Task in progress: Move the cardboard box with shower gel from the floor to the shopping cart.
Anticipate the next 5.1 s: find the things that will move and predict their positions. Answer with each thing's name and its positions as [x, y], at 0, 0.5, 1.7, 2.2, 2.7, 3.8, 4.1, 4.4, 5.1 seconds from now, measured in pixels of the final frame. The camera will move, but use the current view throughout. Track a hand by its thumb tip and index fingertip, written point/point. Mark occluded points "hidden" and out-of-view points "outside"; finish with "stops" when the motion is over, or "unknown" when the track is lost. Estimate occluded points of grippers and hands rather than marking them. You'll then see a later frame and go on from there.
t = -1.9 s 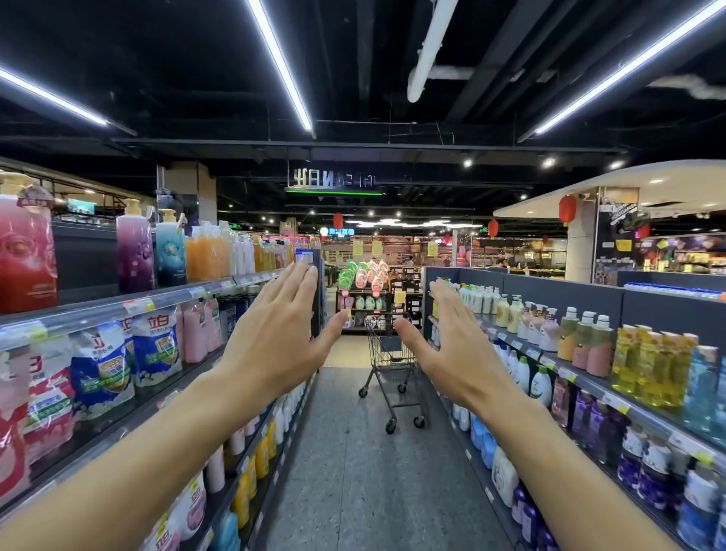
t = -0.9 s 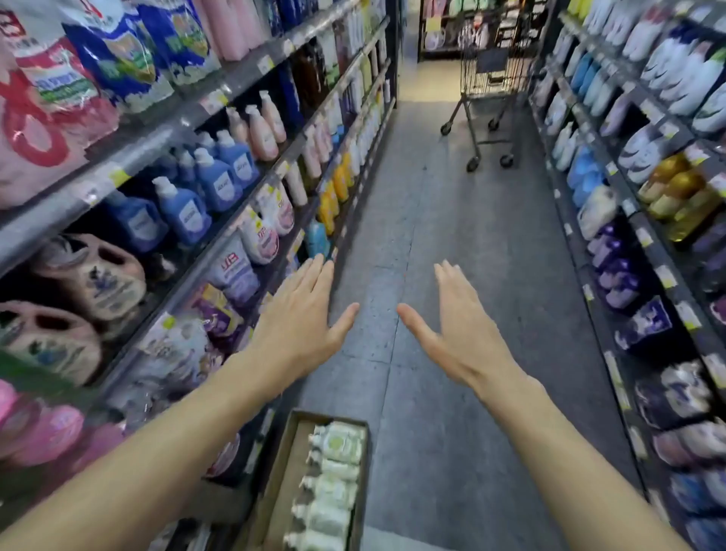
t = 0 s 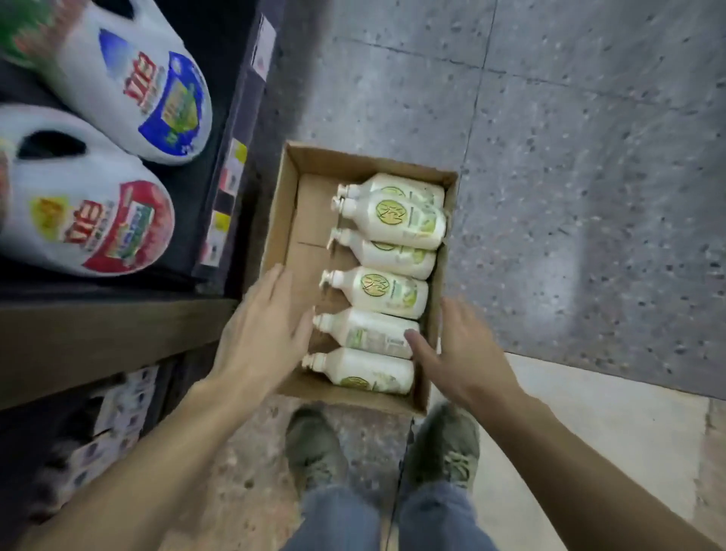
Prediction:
left hand: [308, 310]/[286, 268] [278, 292]/[261, 244] unknown
right hand: [407, 327]/[431, 295] [427, 310]/[441, 264] unknown

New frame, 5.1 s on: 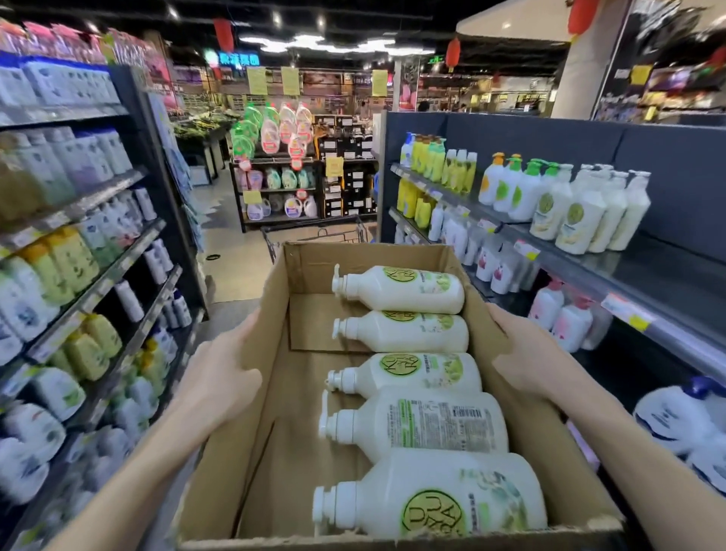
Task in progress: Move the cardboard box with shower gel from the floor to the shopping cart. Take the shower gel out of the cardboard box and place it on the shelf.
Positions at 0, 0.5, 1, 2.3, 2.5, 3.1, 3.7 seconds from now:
open cardboard box: [383, 398] [370, 283] [345, 261] [350, 309] [350, 318] [350, 342] [351, 343]
white shower gel pump bottle: [405, 290] [380, 228] [352, 223] [343, 280] [344, 290] [344, 312] [343, 313]
white shower gel pump bottle: [422, 424] [392, 286] [356, 257] [361, 301] [360, 311] [361, 335] [359, 331]
white shower gel pump bottle: hidden hidden hidden [341, 280] [341, 290] [341, 311] [340, 311]
white shower gel pump bottle: [408, 332] [383, 252] [354, 240] [349, 292] [349, 301] [349, 324] [348, 323]
white shower gel pump bottle: [413, 375] [390, 292] [364, 279] [360, 329] [360, 338] [361, 360] [367, 359]
white shower gel pump bottle: [437, 496] [405, 335] [369, 299] [376, 333] [376, 343] [378, 367] [380, 359]
left hand: [239, 373]/[259, 296] [289, 268]/[296, 226] [290, 253]/[293, 224] [321, 322]/[311, 302] [323, 332]/[312, 312] [330, 355]/[315, 337] [351, 345]/[353, 343]
right hand: [500, 354]/[475, 326] [435, 256]/[422, 230] [388, 247]/[378, 229] [371, 292]/[365, 277] [370, 302]/[364, 287] [374, 326]/[370, 313] [373, 321]/[375, 324]

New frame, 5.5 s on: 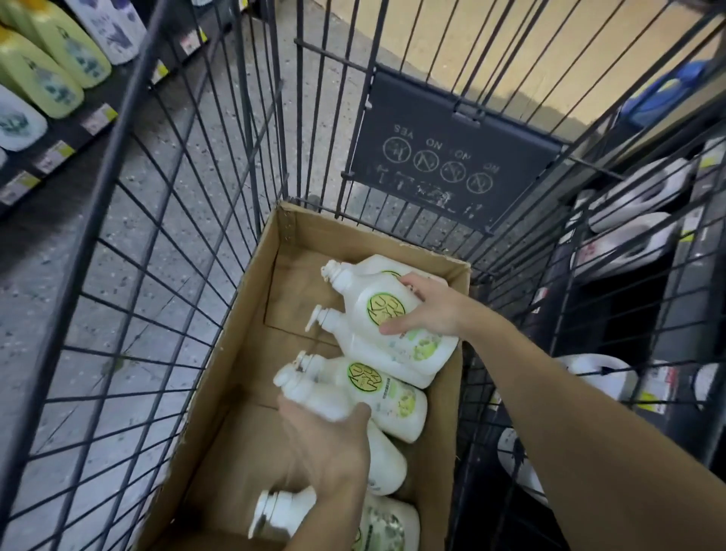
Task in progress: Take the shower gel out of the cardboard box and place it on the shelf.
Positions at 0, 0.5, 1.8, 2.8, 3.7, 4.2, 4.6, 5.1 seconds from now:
white shower gel pump bottle: [391, 318] [483, 311] hidden hidden hidden hidden hidden hidden
white shower gel pump bottle: [346, 432] [345, 344] hidden hidden hidden hidden hidden hidden
left hand: [372, 403]/[315, 379] [392, 347]/[341, 226] unknown
right hand: [375, 330]/[388, 285] [440, 339]/[482, 265] unknown

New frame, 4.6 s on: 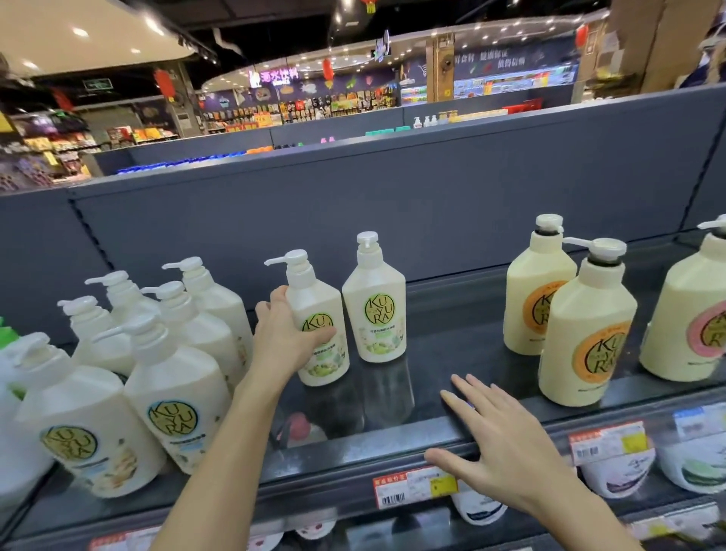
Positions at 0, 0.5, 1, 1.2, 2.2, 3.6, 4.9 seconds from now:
white shower gel pump bottle: [314, 327] [313, 296] stops
white shower gel pump bottle: hidden hidden hidden hidden outside hidden [324, 431]
white shower gel pump bottle: hidden hidden hidden hidden outside hidden [160, 507]
left hand: [335, 333]/[295, 292] [337, 330]/[296, 288] outside outside outside unknown
right hand: [429, 448]/[436, 378] [422, 436]/[431, 375] outside/[124, 451] outside outside unknown

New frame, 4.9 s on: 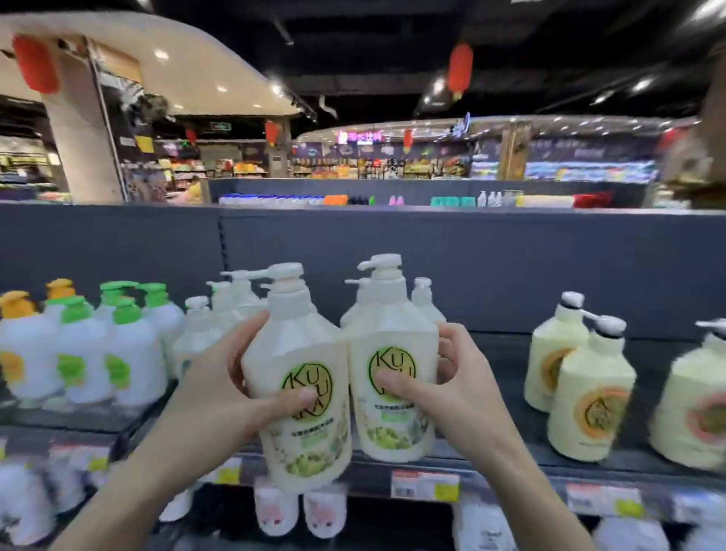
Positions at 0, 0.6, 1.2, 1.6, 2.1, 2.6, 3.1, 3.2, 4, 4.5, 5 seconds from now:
white shower gel pump bottle: [391, 369] [439, 361] [435, 349] stops
white shower gel pump bottle: [297, 389] [394, 353] [382, 333] [373, 343] [376, 352] [400, 351] stops
left hand: [318, 413]/[296, 321] [379, 388]/[379, 313] [376, 379]/[377, 315] [377, 375]/[365, 316] [378, 380]/[354, 327] [391, 371]/[355, 321] [389, 388]/[361, 339] [367, 401]/[339, 361] unknown
right hand: [378, 384]/[410, 337] [423, 386]/[447, 352] [426, 394]/[468, 359] [437, 450]/[465, 409] [436, 452]/[464, 412] [445, 451]/[465, 411] [426, 441]/[454, 406] [394, 433]/[421, 396] outside outside outside

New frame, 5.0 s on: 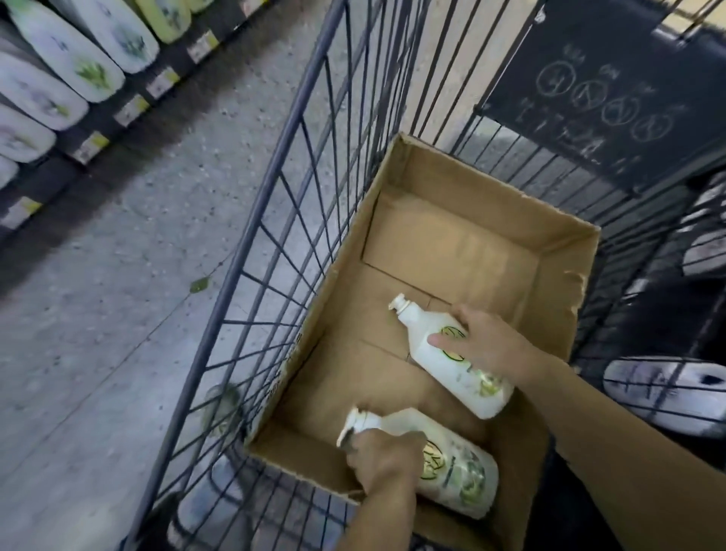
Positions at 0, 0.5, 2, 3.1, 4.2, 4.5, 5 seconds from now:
white shower gel pump bottle: [431, 460] [432, 440] hidden hidden hidden hidden hidden
left hand: [420, 426]/[365, 442] [434, 400]/[373, 390] unknown
right hand: [428, 339]/[444, 323] [419, 351]/[432, 340] unknown

